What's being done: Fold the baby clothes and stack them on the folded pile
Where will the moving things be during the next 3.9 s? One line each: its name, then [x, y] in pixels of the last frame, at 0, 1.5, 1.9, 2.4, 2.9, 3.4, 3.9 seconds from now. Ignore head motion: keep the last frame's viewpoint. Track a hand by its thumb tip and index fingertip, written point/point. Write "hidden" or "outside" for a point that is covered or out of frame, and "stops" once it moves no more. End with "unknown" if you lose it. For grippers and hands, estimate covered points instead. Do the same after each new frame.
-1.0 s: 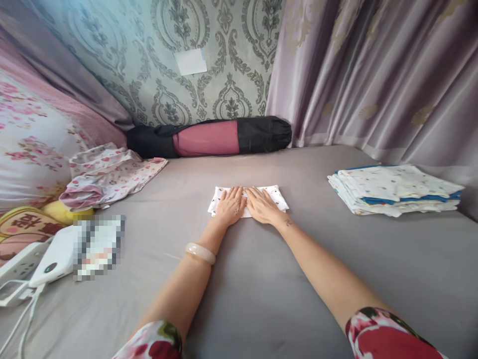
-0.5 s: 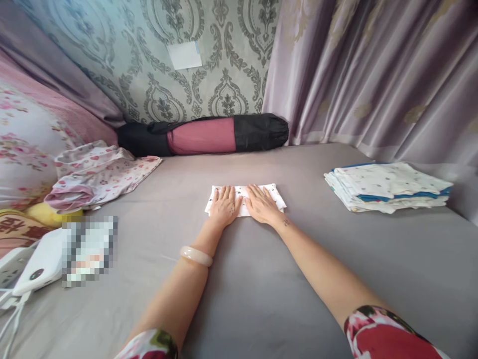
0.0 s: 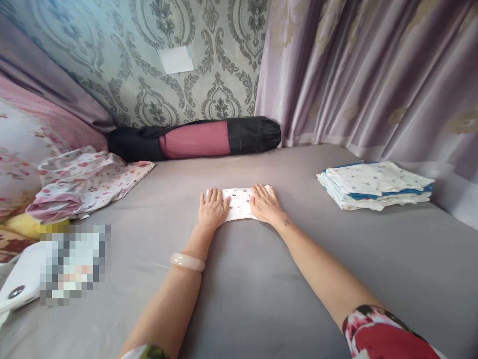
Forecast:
left hand: [227, 198]/[222, 191] [181, 190]/[188, 188] [177, 191]/[186, 188] [177, 192]/[183, 188] [175, 192]/[180, 189] [173, 191]/[179, 189] [218, 190]/[218, 187]
right hand: [252, 197]/[254, 187] [241, 195]/[244, 189] [224, 198]/[228, 189] [207, 199]/[214, 188] [203, 199]/[210, 189] [201, 201]/[206, 190] [234, 196]/[238, 186]

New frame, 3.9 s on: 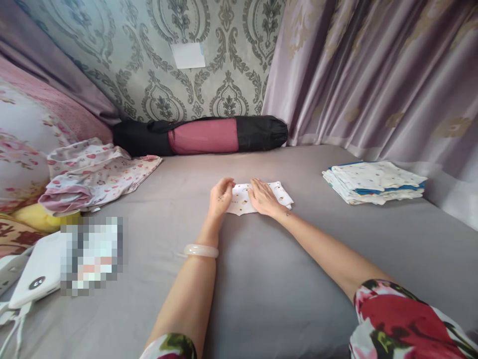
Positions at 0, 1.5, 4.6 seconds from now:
folded white baby garment with small dot print: [258, 197] [256, 198] [370, 175]
left hand: [234, 185]/[234, 181] [221, 189]/[217, 190] unknown
right hand: [249, 190]/[250, 181] [288, 183]/[288, 191] [397, 167]/[399, 166]

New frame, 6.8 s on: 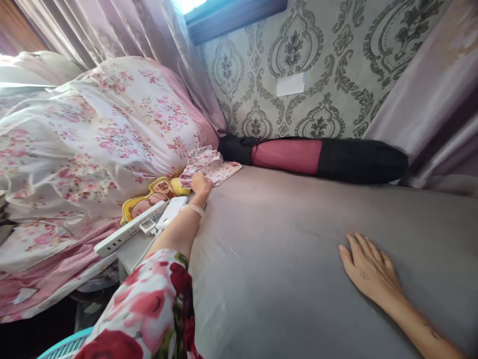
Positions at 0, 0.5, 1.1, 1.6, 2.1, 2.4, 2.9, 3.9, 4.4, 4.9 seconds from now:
pink heart-print long-sleeve baby shirt: [209, 167] [209, 168] [284, 192] [307, 214] [341, 238] [337, 237] [342, 235] [339, 239] [340, 231] [341, 254]
left hand: [208, 178]/[207, 177] [198, 172]/[193, 174] [292, 185]/[287, 190] [332, 226]/[322, 229] [331, 226]/[325, 227] [342, 235]/[336, 240] [317, 210]/[315, 214] [302, 215]/[304, 218] [278, 191]/[279, 186] [296, 151]/[288, 151]
right hand: [344, 249]/[349, 239] [344, 250]/[349, 238] [342, 248]/[345, 237] [351, 241]/[335, 231] [418, 252]/[416, 263] [356, 242]/[340, 231] [372, 233]/[374, 243] [377, 251]/[383, 260] [422, 260]/[400, 252] outside

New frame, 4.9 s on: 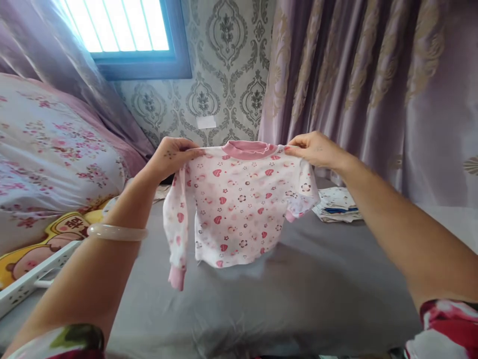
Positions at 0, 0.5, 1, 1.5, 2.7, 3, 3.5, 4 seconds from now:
pink heart-print long-sleeve baby shirt: [240, 204] [244, 172] [241, 179] [246, 181] [238, 258] [237, 247] [237, 239] [235, 230]
left hand: [204, 155]/[202, 156] [208, 150]/[205, 154] [209, 141]/[205, 143] unknown
right hand: [280, 154]/[284, 158] [275, 147]/[278, 152] [274, 136]/[279, 145] [275, 139]/[276, 147] [260, 205]/[260, 208] [256, 200]/[257, 203] [255, 197]/[256, 198] [277, 213]/[281, 218]

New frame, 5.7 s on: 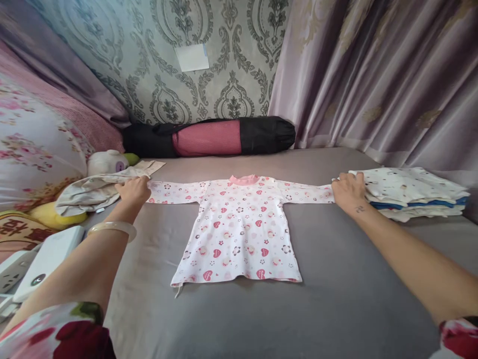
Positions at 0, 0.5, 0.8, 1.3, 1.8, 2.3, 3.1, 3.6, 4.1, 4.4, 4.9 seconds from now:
left hand: [146, 187]/[151, 181] [209, 182]/[209, 183] [208, 181]/[207, 181] [218, 183]/[217, 177] [308, 291]/[296, 274] [299, 276]/[295, 273] [212, 241]/[212, 236] [200, 245]/[190, 247] [211, 245]/[212, 238] [234, 239]/[237, 223] [244, 215]/[243, 204]
right hand: [339, 185]/[337, 188] [276, 180]/[275, 182] [276, 180]/[276, 181] [264, 180]/[260, 177] [292, 202]/[282, 202] [289, 200]/[281, 203] [258, 232]/[261, 214] [259, 237]/[263, 217] [252, 239]/[252, 221] [256, 234]/[255, 215] [249, 214]/[249, 201]

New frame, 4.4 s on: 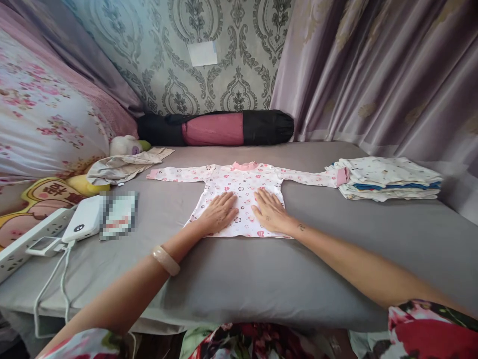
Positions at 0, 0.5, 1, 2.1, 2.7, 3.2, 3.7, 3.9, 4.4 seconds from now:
pink heart-print long-sleeve baby shirt: [242, 199] [242, 199] [242, 199] [242, 199] [242, 199] [245, 203] [251, 196] [254, 192] [254, 196]
left hand: [234, 210]/[237, 199] [244, 192]/[244, 185] [245, 173]/[245, 167] [245, 171]/[243, 166] [247, 172]/[245, 166] [268, 175]/[273, 176] [280, 178]/[283, 174] [281, 179]/[282, 171] [287, 182]/[281, 171]
right hand: [253, 207]/[254, 194] [248, 192]/[249, 182] [248, 173]/[250, 167] [272, 176]/[275, 173] [335, 168]/[335, 165] [333, 175]/[331, 173] unknown

